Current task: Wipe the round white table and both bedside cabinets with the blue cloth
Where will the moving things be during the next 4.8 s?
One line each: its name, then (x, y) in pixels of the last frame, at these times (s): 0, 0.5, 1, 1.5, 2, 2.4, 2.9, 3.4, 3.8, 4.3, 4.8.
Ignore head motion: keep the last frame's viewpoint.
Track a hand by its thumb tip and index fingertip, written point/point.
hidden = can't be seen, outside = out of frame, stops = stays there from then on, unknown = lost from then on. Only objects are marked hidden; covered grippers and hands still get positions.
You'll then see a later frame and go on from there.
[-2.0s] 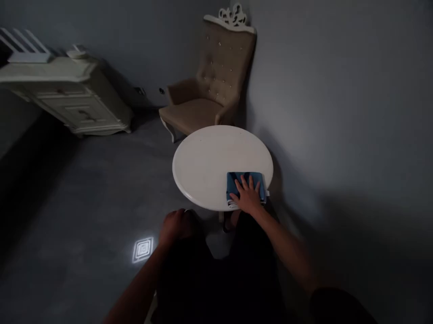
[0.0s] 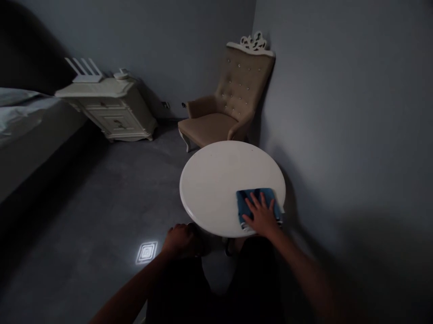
blue patterned cloth: (258, 208) (259, 155) (197, 160) (262, 173) (221, 170) (197, 185) (273, 203) (196, 209) (262, 214) (264, 157) (265, 175)
left hand: (192, 232)/(190, 234) (183, 224)/(182, 231) (184, 222)/(183, 229) (187, 225)/(185, 232) (181, 223)/(181, 229) (182, 223)/(181, 229) (184, 223)/(184, 228) (182, 229)/(181, 229) (185, 224)/(183, 230) (184, 222)/(183, 230) (194, 218)/(193, 223)
right hand: (243, 215)/(245, 199) (246, 151)/(253, 148) (182, 165)/(188, 155) (249, 171)/(255, 164) (207, 170)/(215, 162) (180, 193)/(186, 179) (260, 203)/(267, 194) (179, 223)/(183, 204) (251, 220)/(254, 206) (254, 155)/(261, 149) (253, 175)/(258, 166)

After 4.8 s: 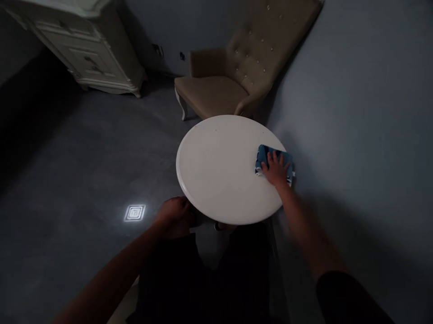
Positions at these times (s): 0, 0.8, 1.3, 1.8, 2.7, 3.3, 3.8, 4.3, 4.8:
blue patterned cloth: (275, 164) (263, 148) (263, 134) (249, 204) (254, 128) (239, 202) (240, 149) (241, 122) (227, 188)
left hand: (191, 200)/(189, 204) (180, 204)/(179, 210) (179, 204)/(177, 210) (184, 206)/(183, 211) (177, 203)/(176, 210) (180, 206)/(179, 211) (178, 205)/(177, 211) (174, 204)/(174, 211) (178, 206)/(178, 211)
right hand: (262, 162)/(268, 153) (251, 145)/(259, 137) (253, 130)/(260, 124) (234, 211)/(238, 192) (243, 124)/(251, 119) (224, 208)/(230, 190) (227, 147)/(234, 138) (230, 118)/(239, 113) (211, 194)/(217, 177)

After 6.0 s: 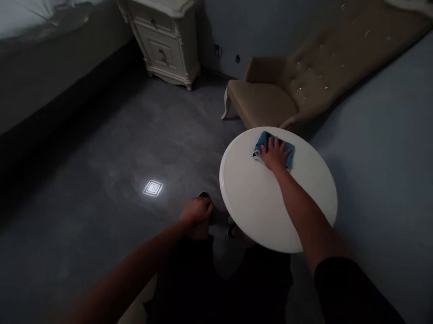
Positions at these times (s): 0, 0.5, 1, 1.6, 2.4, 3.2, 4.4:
blue patterned cloth: (274, 150) (248, 216) (265, 138) (232, 179) (327, 188) (238, 142) (326, 172)
right hand: (262, 146)/(271, 138) (228, 220)/(232, 199) (252, 131)/(262, 125) (214, 185)/(218, 168) (326, 187)/(338, 183) (223, 141)/(226, 139) (328, 170)/(336, 170)

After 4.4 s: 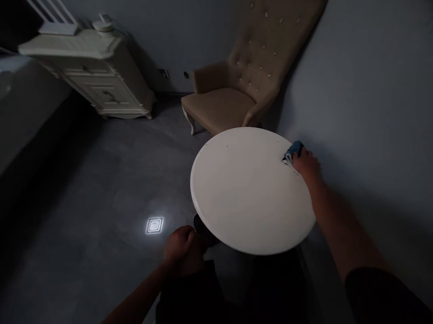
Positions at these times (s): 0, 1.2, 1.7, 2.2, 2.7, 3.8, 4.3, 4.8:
blue patterned cloth: (295, 154) (242, 236) (304, 189) (274, 137) (203, 160) hidden (232, 136) (205, 214)
left hand: (192, 232)/(194, 236) (190, 236)/(193, 239) (195, 231)/(197, 234) (190, 230)/(192, 238) (192, 231)/(194, 236) (196, 231)/(198, 237) (192, 231)/(194, 236) (181, 238)/(186, 241)
right hand: (295, 153)/(303, 149) (232, 255)/(225, 233) (300, 186)/(309, 177) (268, 129)/(273, 132) (185, 165)/(188, 159) unknown

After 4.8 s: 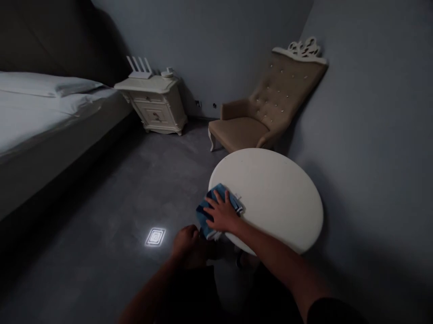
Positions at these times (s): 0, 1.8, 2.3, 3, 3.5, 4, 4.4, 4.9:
blue patterned cloth: (219, 211) hidden (123, 167) outside (26, 6) outside outside outside

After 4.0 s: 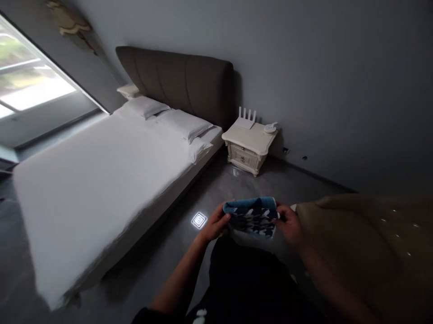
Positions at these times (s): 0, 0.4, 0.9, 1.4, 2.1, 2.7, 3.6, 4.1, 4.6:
blue patterned cloth: (251, 218) (223, 167) (226, 142) (246, 118) (243, 114) (265, 132) (260, 146) (267, 136) (268, 135)
round white power strip: (270, 129) (270, 129) (270, 129) (270, 129) (270, 129) (270, 129) (269, 129) (271, 121) (275, 120)
left hand: (229, 216)/(234, 202) (210, 159)/(215, 157) (213, 135)/(214, 138) (236, 109)/(235, 113) (237, 111)/(241, 111) (259, 124)/(260, 123) (269, 133)/(269, 124) (269, 124)/(273, 115) (274, 123)/(276, 114)
right hand: (270, 219)/(275, 217) (232, 170)/(237, 172) (235, 144)/(239, 147) (253, 121)/(255, 117) (247, 115)/(253, 115) (267, 131)/(269, 132) (253, 145)/(256, 142) (261, 133)/(265, 131) (264, 132)/(268, 132)

